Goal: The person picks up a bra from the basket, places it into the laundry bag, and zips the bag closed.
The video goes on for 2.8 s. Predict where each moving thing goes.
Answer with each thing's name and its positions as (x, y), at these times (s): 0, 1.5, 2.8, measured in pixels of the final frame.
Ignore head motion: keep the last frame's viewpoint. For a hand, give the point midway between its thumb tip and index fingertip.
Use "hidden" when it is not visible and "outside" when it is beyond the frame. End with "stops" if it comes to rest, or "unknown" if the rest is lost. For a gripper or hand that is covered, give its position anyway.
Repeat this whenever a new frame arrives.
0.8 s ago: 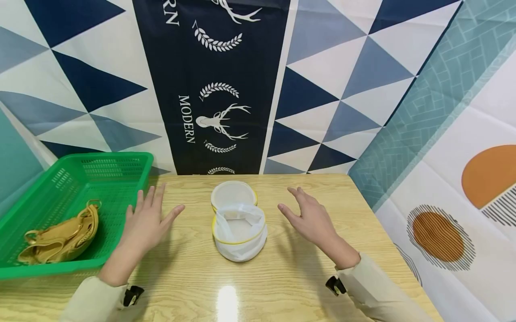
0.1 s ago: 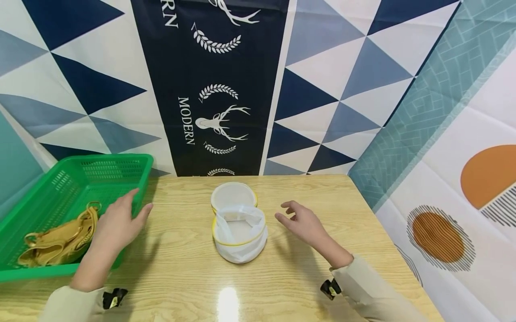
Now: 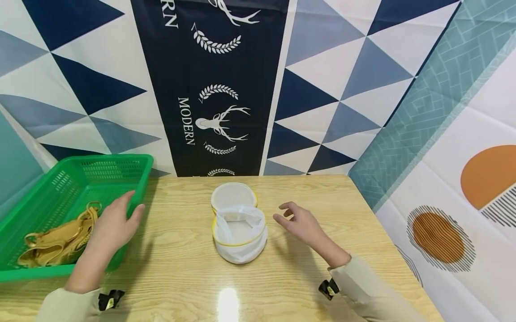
left hand: (148, 196) (86, 209) (52, 224)
right hand: (285, 211) (272, 218) (271, 218)

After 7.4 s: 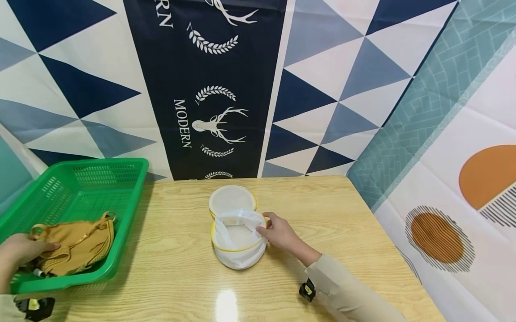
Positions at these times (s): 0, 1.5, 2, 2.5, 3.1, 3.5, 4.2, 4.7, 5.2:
mustard yellow bra: hidden (74, 223) (84, 215) (94, 211) (112, 208) (126, 208) (148, 210) (162, 213) (178, 215)

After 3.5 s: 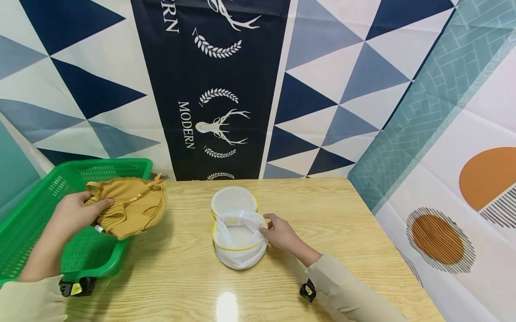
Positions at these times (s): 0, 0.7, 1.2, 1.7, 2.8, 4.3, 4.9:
mustard yellow bra: (131, 207) (152, 209) (166, 212) (182, 214) (205, 212) (236, 221) (237, 224)
white mesh laundry bag with yellow trim: (239, 235) (239, 236) (239, 236) (239, 236) (242, 237) (240, 255) (241, 257)
left hand: (114, 199) (136, 194) (152, 195) (172, 197) (195, 197) (230, 203) (234, 207)

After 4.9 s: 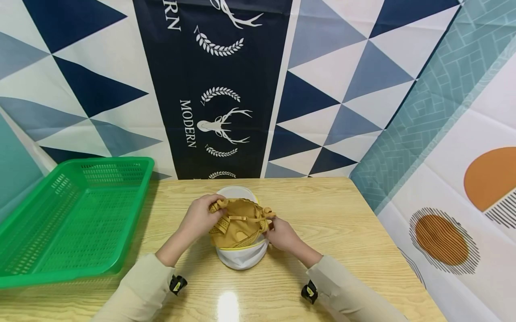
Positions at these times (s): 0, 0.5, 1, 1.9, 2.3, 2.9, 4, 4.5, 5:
mustard yellow bra: (239, 223) (238, 226) (236, 229) (237, 232) (239, 234) (244, 235) (239, 231) stops
left hand: (235, 206) (233, 209) (230, 211) (238, 215) (248, 218) (253, 217) (223, 226) (228, 225) (231, 222)

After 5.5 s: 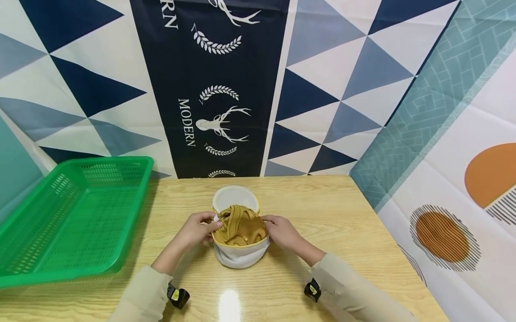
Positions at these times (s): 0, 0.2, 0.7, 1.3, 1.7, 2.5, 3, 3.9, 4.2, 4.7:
right hand: (271, 220) (270, 219) (269, 224) (264, 218) (261, 222) (263, 218) (266, 221) (263, 230) (264, 220) (260, 225)

